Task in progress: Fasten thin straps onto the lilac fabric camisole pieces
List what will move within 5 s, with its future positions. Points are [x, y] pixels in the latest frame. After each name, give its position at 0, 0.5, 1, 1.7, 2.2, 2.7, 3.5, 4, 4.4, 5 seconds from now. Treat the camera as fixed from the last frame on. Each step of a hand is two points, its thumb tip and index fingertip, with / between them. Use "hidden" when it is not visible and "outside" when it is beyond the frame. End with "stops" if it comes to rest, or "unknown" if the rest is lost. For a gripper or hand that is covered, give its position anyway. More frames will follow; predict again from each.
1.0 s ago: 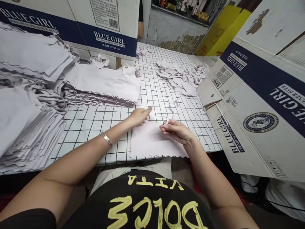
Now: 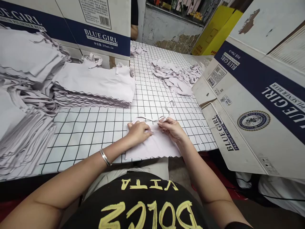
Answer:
lilac camisole with thin straps: [155, 144] [155, 144] [154, 144] [154, 142] [148, 141] [152, 138] [152, 137] [156, 143] stops
left hand: [153, 133]/[150, 134] [154, 132]/[150, 134] [154, 131]/[149, 135] [138, 138]/[137, 132] [131, 167]/[140, 148] [177, 161]/[182, 146] [183, 131]/[188, 133] [195, 131]/[196, 132] [186, 114]/[185, 115] [181, 120]/[175, 123]
right hand: [159, 124]/[161, 122] [152, 129]/[155, 127] [152, 131]/[155, 130] [140, 101]/[139, 104] [165, 131]/[165, 125] [168, 103]/[170, 103] [192, 143]/[190, 141] [182, 142]/[178, 141] [181, 139]/[177, 136] [179, 128]/[177, 129]

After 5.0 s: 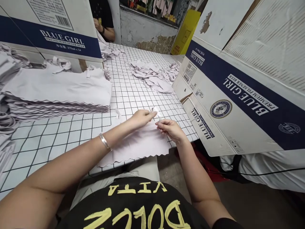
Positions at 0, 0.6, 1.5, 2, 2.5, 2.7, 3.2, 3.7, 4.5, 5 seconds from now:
lilac camisole with thin straps: [137, 142] [135, 144] [136, 145] [135, 145] [134, 142] [135, 139] [142, 141] [98, 48] [78, 90] [63, 82]
left hand: [158, 117]/[154, 121] [149, 134]/[146, 135] [149, 132]/[146, 136] [149, 133]/[146, 137] [151, 144]/[150, 141] [146, 147]/[145, 143] [111, 143]/[103, 147] [4, 23]/[10, 19] [62, 78]/[47, 69] [115, 80]/[114, 65]
right hand: [157, 125]/[157, 126] [153, 126]/[155, 127] [147, 130]/[149, 130] [150, 131]/[152, 133] [145, 110]/[150, 107] [148, 106]/[153, 104] [167, 132]/[172, 135] unknown

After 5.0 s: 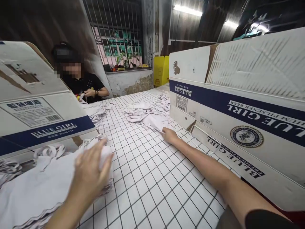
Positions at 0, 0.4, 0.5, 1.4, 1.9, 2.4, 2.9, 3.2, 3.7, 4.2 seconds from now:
lilac camisole with thin straps: [155, 123] [178, 195] [182, 200] hidden hidden [214, 193] [234, 178] outside [249, 188] [178, 143]
left hand: [110, 156]/[107, 139] [156, 172]/[156, 168] [155, 166]/[153, 163] [139, 137]/[132, 132] [166, 141]/[154, 129] [172, 120]/[163, 128] [203, 162]/[196, 165] [209, 152]/[202, 150] [179, 190]/[178, 189] [128, 136]/[126, 138]
right hand: [162, 134]/[163, 134] [190, 220]/[194, 211] [192, 205]/[195, 197] [163, 117]/[172, 108] [181, 117]/[175, 101] [193, 113]/[190, 107] [192, 106]/[190, 99] [203, 147]/[185, 127] [225, 106]/[226, 99] [198, 113]/[204, 110]

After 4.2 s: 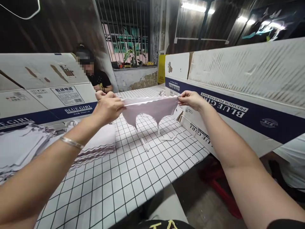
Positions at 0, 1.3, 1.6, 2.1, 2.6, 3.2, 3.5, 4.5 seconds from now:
lilac camisole with thin straps: [150, 109] [145, 172] [144, 175] [144, 170] [142, 175] [140, 176] [142, 176] [144, 179]
left hand: [126, 110]/[125, 112] [127, 174]/[125, 175] [148, 201]/[149, 176] [144, 195]/[147, 174] [130, 158]/[139, 158] [129, 142]/[136, 148] [136, 151]/[133, 159] [141, 166]/[138, 169]
right hand: [176, 100]/[181, 99] [150, 153]/[152, 155] [120, 151]/[125, 148] [121, 121]/[122, 119] [137, 173]/[139, 172] [136, 180]/[138, 183] [140, 158]/[141, 156] [142, 161]/[141, 163]

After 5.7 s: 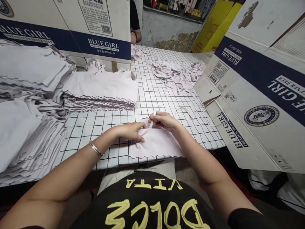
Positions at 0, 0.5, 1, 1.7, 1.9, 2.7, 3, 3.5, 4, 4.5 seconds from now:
left hand: [144, 140]/[145, 131] [150, 171]/[161, 154] [149, 169]/[160, 155] [147, 170]/[159, 155] [140, 166]/[145, 142] [127, 152]/[130, 148] [134, 156]/[139, 144] [198, 138]/[199, 142] [192, 127]/[194, 128] [184, 123]/[185, 123]
right hand: [150, 117]/[151, 118] [144, 101]/[144, 104] [146, 111]/[150, 108] [143, 103]/[146, 101] [145, 105]/[147, 102] [153, 120]/[154, 117] [167, 137]/[165, 132] [182, 112]/[180, 113] [197, 131]/[193, 134] [199, 166]/[194, 167]

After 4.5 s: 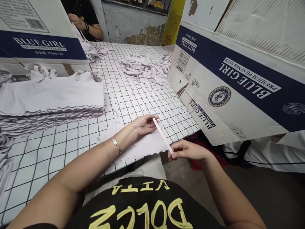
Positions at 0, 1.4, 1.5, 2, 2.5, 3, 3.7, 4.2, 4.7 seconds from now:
lilac camisole with thin straps: [137, 144] [134, 144] [134, 144] [134, 145] [134, 144] [134, 146] [132, 143] [132, 145] [106, 98]
left hand: [156, 117]/[157, 117] [148, 132]/[145, 134] [147, 133]/[145, 134] [147, 133]/[144, 134] [135, 153]/[138, 140] [101, 149]/[96, 141] [94, 148]/[92, 151] [103, 152]/[95, 143] [22, 85]/[22, 77]
right hand: [172, 157]/[169, 159] [150, 130]/[148, 126] [150, 130]/[148, 126] [145, 130]/[150, 127] [150, 111]/[153, 108] [149, 120]/[145, 120] [168, 136]/[169, 139] [162, 143]/[166, 144] [150, 80]/[153, 80]

